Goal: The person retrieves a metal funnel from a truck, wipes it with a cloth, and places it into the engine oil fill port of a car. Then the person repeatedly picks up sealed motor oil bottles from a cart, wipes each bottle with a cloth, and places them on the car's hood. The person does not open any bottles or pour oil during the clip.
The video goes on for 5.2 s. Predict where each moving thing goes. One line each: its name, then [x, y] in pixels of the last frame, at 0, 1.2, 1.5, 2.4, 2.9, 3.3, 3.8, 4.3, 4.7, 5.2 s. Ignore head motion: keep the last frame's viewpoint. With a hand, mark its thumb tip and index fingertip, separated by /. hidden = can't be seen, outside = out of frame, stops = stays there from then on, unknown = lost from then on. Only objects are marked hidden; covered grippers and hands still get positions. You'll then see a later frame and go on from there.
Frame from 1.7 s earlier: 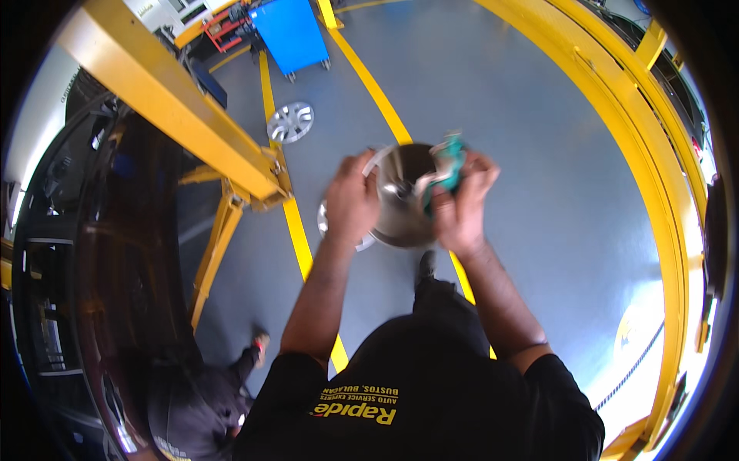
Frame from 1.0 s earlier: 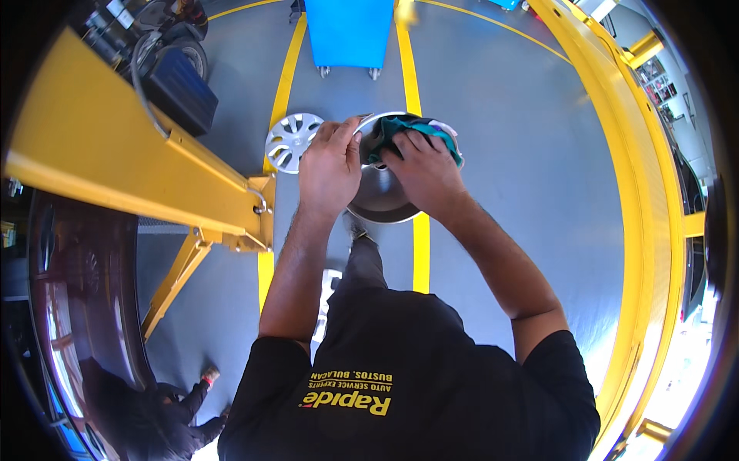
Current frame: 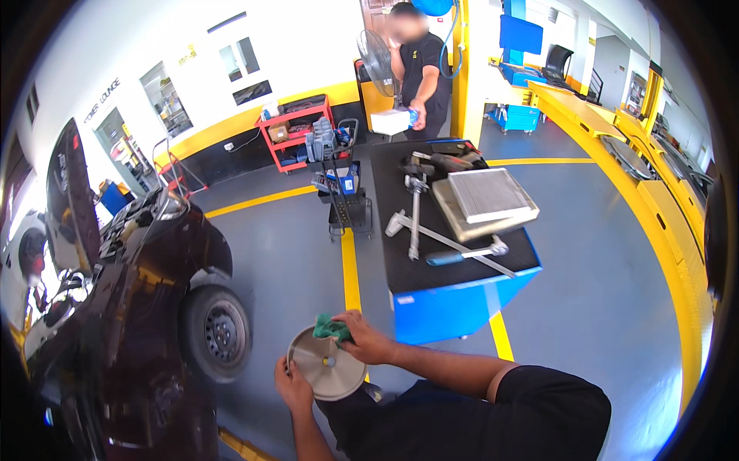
metal funnel: [327, 362] [310, 228] [317, 215] [255, 150] [230, 131] [184, 160] [143, 194] [129, 197] [98, 237] [102, 256]
green and beige cloth: [331, 330] [327, 204] [327, 190] [264, 138] [224, 134] [189, 154] [158, 173] [141, 207] stops
left hand: [292, 363]/[290, 359] [295, 211]/[300, 212] [298, 199]/[292, 198] [240, 142]/[242, 139] [220, 136]/[220, 137] [177, 164]/[175, 165] [144, 192]/[144, 193] [138, 196]/[139, 194] [103, 237]/[104, 238] [104, 256]/[107, 257]
right hand: [340, 343]/[332, 324] [328, 210]/[331, 202] [331, 196]/[332, 188] [265, 139]/[270, 136] [226, 136]/[222, 133] [191, 152]/[186, 155] [157, 175]/[157, 176] [148, 201]/[148, 206] stops

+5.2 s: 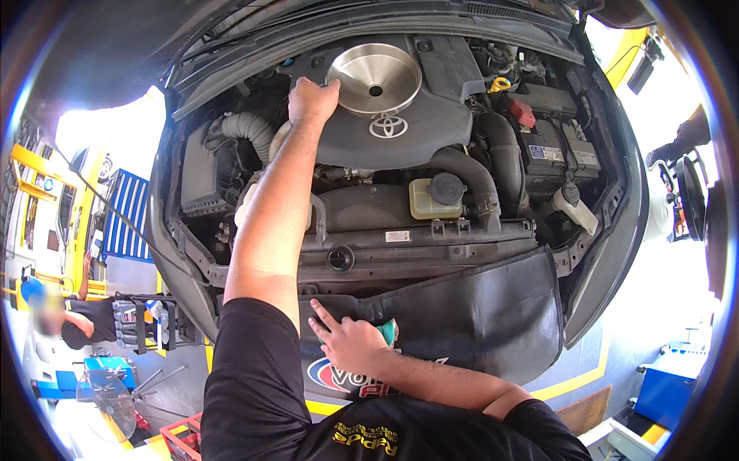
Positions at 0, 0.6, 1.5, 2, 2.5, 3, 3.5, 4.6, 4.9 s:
green and beige cloth: [387, 332] [364, 294] [217, 407] [182, 404] [148, 362] [154, 362] [151, 348] [144, 353] [146, 385]
black utility cart: [156, 323] [156, 323] [156, 323] [156, 323] [156, 323] [150, 322] [161, 313] [189, 333] [189, 333]
grey motor oil bottle: [126, 317] [126, 317] [126, 317] [126, 317] [126, 317] [126, 317] [126, 317] [116, 340] [201, 280]
left hand: [337, 84]/[313, 89] [283, 291]/[239, 267] [213, 404]/[207, 398] [172, 405]/[175, 396] [146, 360]/[146, 356] [148, 349]/[152, 350] [147, 332]/[149, 329] [141, 344]/[144, 345] [143, 377]/[146, 375]
right hand: [327, 348]/[314, 323] [370, 262]/[335, 263] [197, 389]/[207, 407] [179, 356]/[185, 354] [151, 305]/[159, 300] [156, 314]/[164, 305] [160, 336]/[162, 324] [103, 315]/[104, 299] [186, 256]/[197, 233]

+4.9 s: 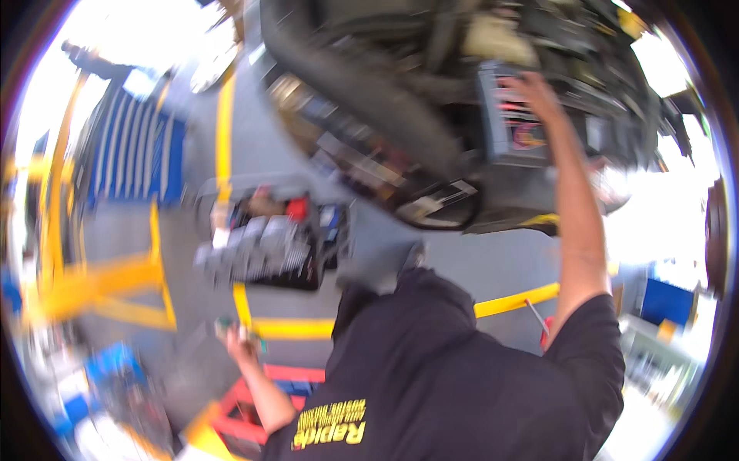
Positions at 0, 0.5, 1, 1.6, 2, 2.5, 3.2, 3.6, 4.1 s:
green and beige cloth: [240, 337] [346, 213] [362, 212] [588, 195] [391, 229] [340, 206] [361, 233] [432, 218] [527, 178]
grey motor oil bottle: [514, 115] [551, 147] stops
grey motor oil bottle: [289, 244] [361, 225] [361, 227] [524, 208] [581, 139] [574, 137] [575, 145] stops
grey motor oil bottle: [263, 248] hidden hidden hidden hidden [323, 226] [362, 238] [366, 227] [613, 177]
left hand: [233, 325]/[235, 321] [355, 222]/[348, 206] [367, 221]/[355, 212] [589, 212]/[584, 190] [397, 208]/[377, 204] [349, 210]/[333, 194] [365, 234]/[357, 226] [437, 222]/[426, 207] [534, 170]/[525, 147]
right hand: [506, 90]/[504, 76] [469, 185]/[479, 165] [402, 247]/[397, 223] [502, 231]/[536, 186] [591, 144]/[585, 138] [580, 138]/[575, 132] [405, 264]/[392, 224] [386, 280]/[436, 216] [628, 187]/[624, 174]

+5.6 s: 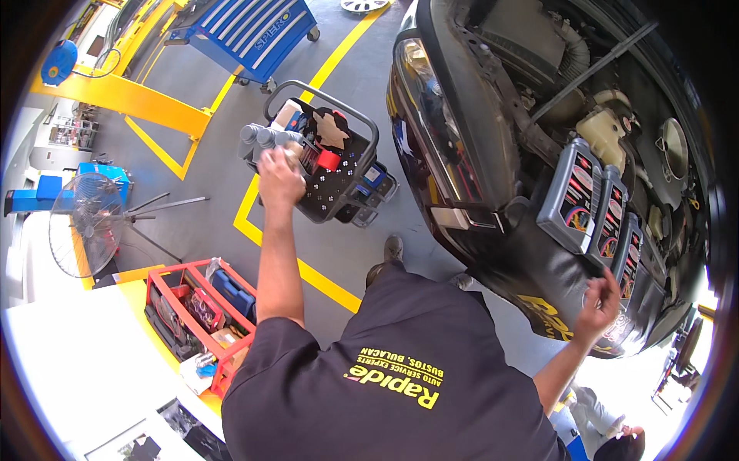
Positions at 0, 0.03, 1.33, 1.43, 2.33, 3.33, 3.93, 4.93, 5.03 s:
green and beige cloth: [289, 157] [281, 148] [222, 152] [264, 137] [343, 218] [279, 154] [280, 216] [336, 240] [323, 235]
grey motor oil bottle: [289, 144] [295, 150] [422, 142] [571, 190] [635, 281] [645, 278] stops
grey motor oil bottle: [266, 139] [266, 139] hidden hidden hidden [271, 148] [302, 181] [652, 282] [666, 275]
left hand: [295, 164]/[282, 149] [287, 152]/[273, 136] [248, 142]/[213, 92] [274, 113]/[268, 88] [350, 193]/[332, 190] [287, 151]/[276, 142] [317, 176]/[230, 115] [334, 217]/[316, 214] [321, 216]/[306, 210]
right hand: [600, 284]/[608, 271] [585, 278]/[594, 263] [403, 230]/[466, 143] [579, 243]/[592, 196] [643, 283]/[645, 274] [431, 202]/[428, 180] [315, 235]/[378, 163] [663, 280]/[661, 275] [674, 270]/[673, 266]

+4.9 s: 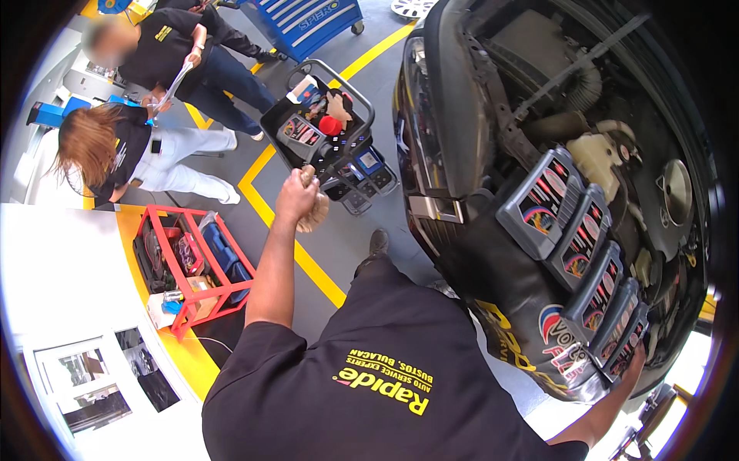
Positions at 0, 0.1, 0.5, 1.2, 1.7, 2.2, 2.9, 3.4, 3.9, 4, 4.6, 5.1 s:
green and beige cloth: [312, 202] [304, 198] [285, 140] [313, 148] [326, 156] [294, 137] [245, 137] [390, 132] [526, 318] [524, 347] [489, 305] [530, 247]
grey motor oil bottle: [629, 342] [646, 337] [627, 348] stops
grey motor oil bottle: [303, 135] [303, 135] [307, 142] [308, 142] [301, 138] [294, 125] [292, 112] [419, 136] [554, 347] [566, 372] [626, 362] [626, 363]
left hand: [315, 180]/[302, 174] [307, 180]/[296, 172] [302, 149]/[316, 137] [314, 163]/[335, 156] [322, 166]/[339, 149] [295, 143]/[294, 127] [229, 127]/[239, 129] [382, 165]/[436, 123] [500, 346]/[549, 307] [499, 363]/[545, 339] [483, 325]/[495, 292] [522, 261]/[537, 220]
right hand: [642, 343]/[641, 338] [656, 334]/[655, 331] [619, 384]/[628, 383] [614, 381]/[627, 380] [400, 207]/[403, 189] [319, 161]/[340, 132] [320, 113]/[320, 96] [432, 108]/[448, 54] [523, 361]/[539, 354] [547, 388]/[561, 380] [632, 376]/[630, 371] [626, 389]/[631, 395]

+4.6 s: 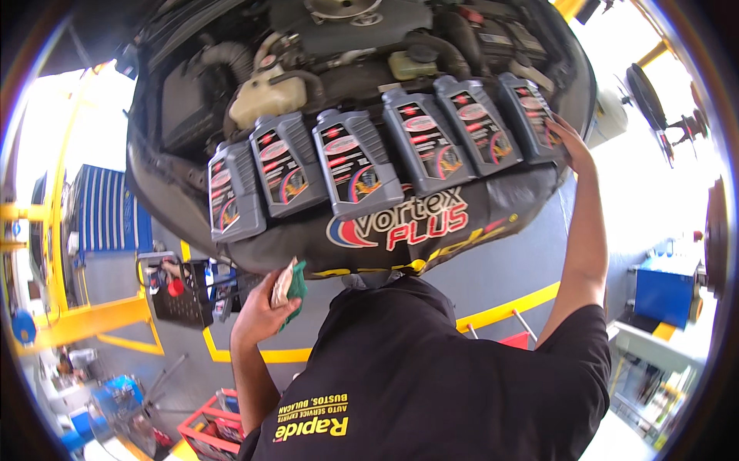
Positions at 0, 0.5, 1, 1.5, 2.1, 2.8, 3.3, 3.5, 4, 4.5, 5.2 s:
green and beige cloth: [290, 286] [256, 229] [371, 204] [325, 252] [256, 335] [232, 310] [234, 311] [237, 318] [232, 363] [245, 327] [399, 192]
grey motor oil bottle: hidden hidden hidden hidden hidden [226, 303] [229, 317] [230, 323] [233, 338] [305, 328] [601, 152]
left hand: [300, 302]/[288, 272] [262, 243]/[239, 213] [368, 218]/[357, 191] [327, 272]/[312, 252] [251, 326]/[251, 328] [228, 303]/[231, 309] [233, 303]/[233, 306] [229, 307]/[230, 307] [230, 354]/[224, 351] [267, 339]/[250, 317] [380, 171]/[393, 162]
right hand: [548, 118]/[546, 116] [558, 132]/[575, 125] [537, 173]/[551, 163] [519, 153]/[522, 149] [315, 231]/[308, 204] [211, 321]/[206, 316] [230, 340]/[226, 331] [241, 341]/[239, 332] [286, 344]/[289, 333] [312, 342]/[303, 298] [600, 146]/[618, 135]

